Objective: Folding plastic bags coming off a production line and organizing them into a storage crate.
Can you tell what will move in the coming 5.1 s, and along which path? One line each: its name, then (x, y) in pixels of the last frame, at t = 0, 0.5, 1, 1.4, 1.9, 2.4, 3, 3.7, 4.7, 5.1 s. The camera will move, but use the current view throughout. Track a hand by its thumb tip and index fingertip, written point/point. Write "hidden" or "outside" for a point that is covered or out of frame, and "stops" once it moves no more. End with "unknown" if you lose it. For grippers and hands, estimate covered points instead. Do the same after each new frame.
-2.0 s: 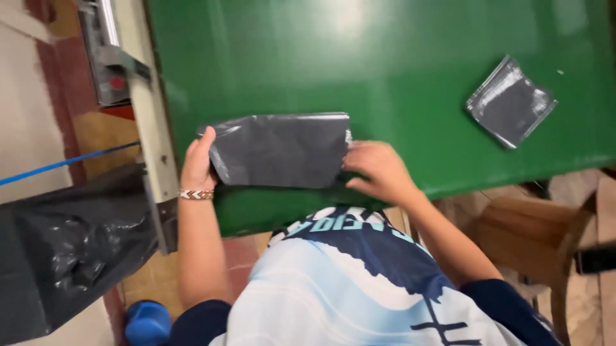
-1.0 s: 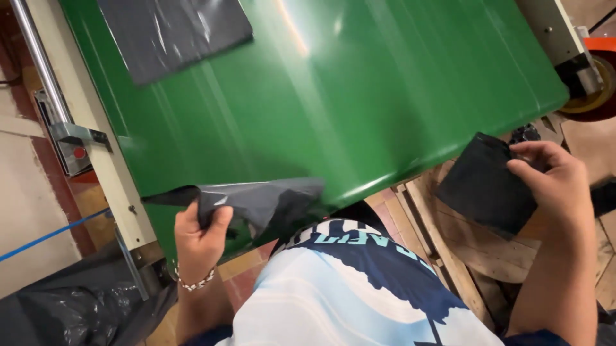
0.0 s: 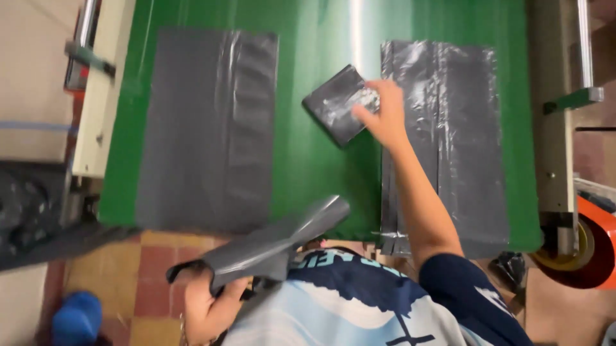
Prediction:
dark gray plastic bag: (265, 248) (319, 191) (321, 166) (317, 160) (322, 163) (322, 161) (354, 182) (360, 180) (346, 110) (346, 110)
dark gray plastic bag: (210, 130) (210, 130) (210, 130) (210, 130) (210, 130) (210, 130) (210, 130) (210, 130) (210, 130) (196, 151)
left hand: (241, 273)/(230, 253) (262, 161)/(261, 155) (278, 143)/(279, 142) (275, 137)/(272, 131) (279, 196)/(274, 178) (283, 186)/(280, 188) (332, 162)/(320, 168) (343, 163)/(334, 155) (160, 235)/(158, 232) (128, 222)/(126, 205)
right hand: (357, 109)/(363, 93) (363, 177)/(358, 165) (324, 203)/(332, 169) (355, 152)/(356, 151) (354, 177)/(352, 181) (336, 197)/(332, 179) (360, 210)/(358, 208) (364, 183)/(399, 163) (286, 251)/(290, 255) (260, 246)/(267, 252)

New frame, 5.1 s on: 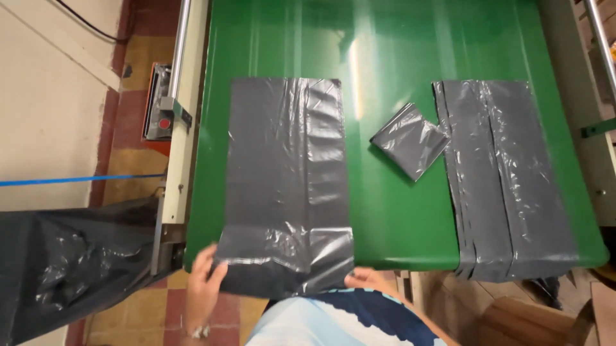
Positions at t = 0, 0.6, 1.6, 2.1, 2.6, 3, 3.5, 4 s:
dark gray plastic bag: (287, 187) (296, 128) (285, 144) (288, 148) (309, 181) (322, 172) (349, 179) (410, 145)
left hand: (224, 262)/(217, 245) (255, 96)/(249, 98) (215, 103)/(248, 117) (246, 181)/(242, 165) (293, 191)/(292, 197) (303, 165)/(290, 165) (343, 164)/(333, 156) (407, 125)/(393, 120)
right hand: (345, 276)/(352, 282) (361, 90)/(352, 98) (329, 138)/(327, 129) (332, 175)/(325, 165) (301, 220)/(293, 211) (334, 188)/(331, 185) (354, 189)/(367, 182) (426, 155)/(453, 144)

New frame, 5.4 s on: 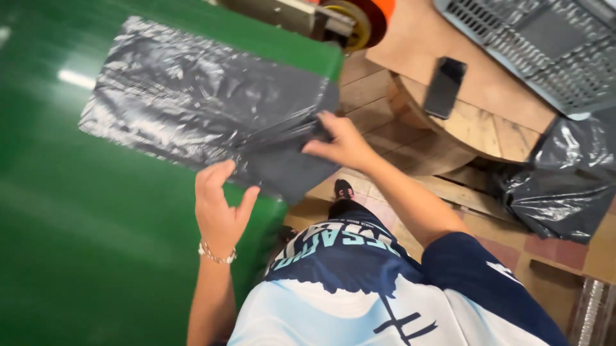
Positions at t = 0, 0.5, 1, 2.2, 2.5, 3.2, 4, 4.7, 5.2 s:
dark gray plastic bag: (286, 161) (434, 26) (418, 33) stops
dark gray plastic bag: (197, 101) (197, 101) (197, 101) (253, 144) (214, 131) (196, 116) (189, 117) (210, 135) (225, 151)
left hand: (257, 187)/(234, 169) (328, 185)/(311, 174) (297, 176)/(296, 163) (290, 218)/(292, 195) (172, 163)/(174, 160) (126, 154)/(116, 160) (108, 158)/(88, 163) (156, 177)/(173, 163) (200, 188)/(195, 186)
right hand: (303, 148)/(304, 126) (444, 27)/(454, 23) (371, 71)/(377, 57) (334, 123)/(325, 121) (215, 65)/(223, 69) (160, 56)/(154, 46) (145, 75)/(110, 57) (230, 97)/(225, 94) (219, 110)/(208, 102)

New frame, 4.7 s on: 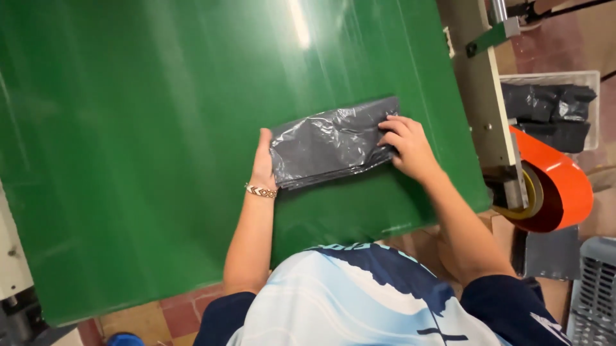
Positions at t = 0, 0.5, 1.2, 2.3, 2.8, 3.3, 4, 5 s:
dark gray plastic bag: (334, 144) (330, 170) (307, 271) (263, 208) (265, 200) (294, 204) (396, 313) outside
left hand: (270, 133)/(290, 134) (288, 179)/(285, 172) (245, 277)/(244, 280) (240, 236)/(225, 204) (227, 256)/(221, 255) (264, 201)/(258, 202) outside (357, 246)/(345, 217)
right hand: (385, 150)/(384, 145) (368, 153)/(370, 140) (362, 257)/(359, 248) (252, 221)/(248, 195) (239, 262)/(232, 231) (297, 238)/(297, 227) outside/(445, 330) (421, 224)/(451, 223)

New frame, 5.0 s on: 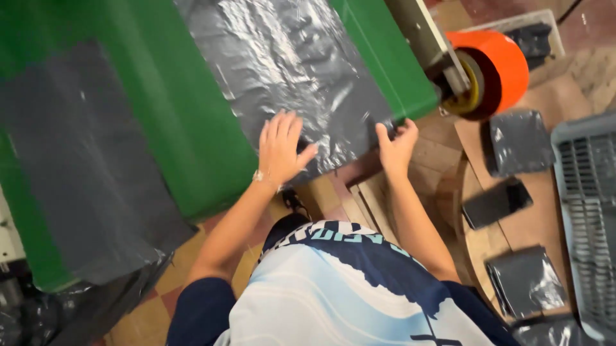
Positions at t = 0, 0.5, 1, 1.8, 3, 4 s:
dark gray plastic bag: (289, 77) (290, 60) (288, 40) (278, 2) (290, 48) (301, 50)
left hand: (317, 144)/(299, 117) (339, 88)/(325, 47) (340, 81)/(347, 63) (242, 20)/(227, 4) (204, 63)/(233, 60) (270, 32)/(262, 37)
right hand: (382, 126)/(411, 121) (384, 131)/(378, 133) (354, 80)/(351, 75) outside (337, 30)/(331, 30) (328, 15)/(328, 3)

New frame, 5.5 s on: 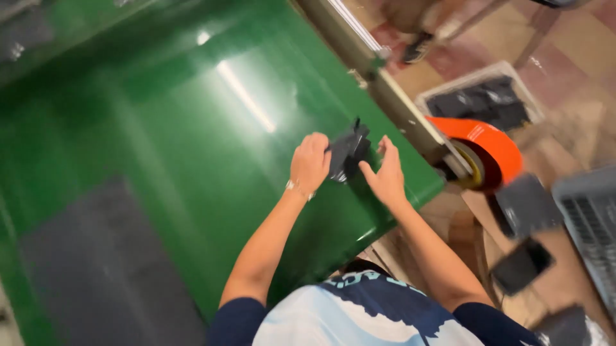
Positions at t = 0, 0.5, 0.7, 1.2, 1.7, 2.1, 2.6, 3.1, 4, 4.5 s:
dark gray plastic bag: (347, 152) (405, 278) (503, 324) (563, 323) hidden hidden hidden hidden hidden hidden
dark gray plastic bag: (106, 274) (106, 274) (106, 274) (106, 274) (106, 274) (134, 283) (140, 230) (156, 219) (148, 250) (144, 255)
left hand: (329, 153)/(326, 147) (397, 266)/(398, 257) (395, 306)/(395, 302) outside outside outside outside/(58, 272) (64, 255)/(58, 256) (43, 291)/(51, 281) (117, 311)/(114, 301)
right hand: (361, 164)/(384, 140) (437, 283)/(442, 284) (537, 343)/outside outside outside outside (110, 224)/(116, 215) (129, 182)/(123, 159) (160, 256)/(139, 256) (129, 319)/(97, 309)

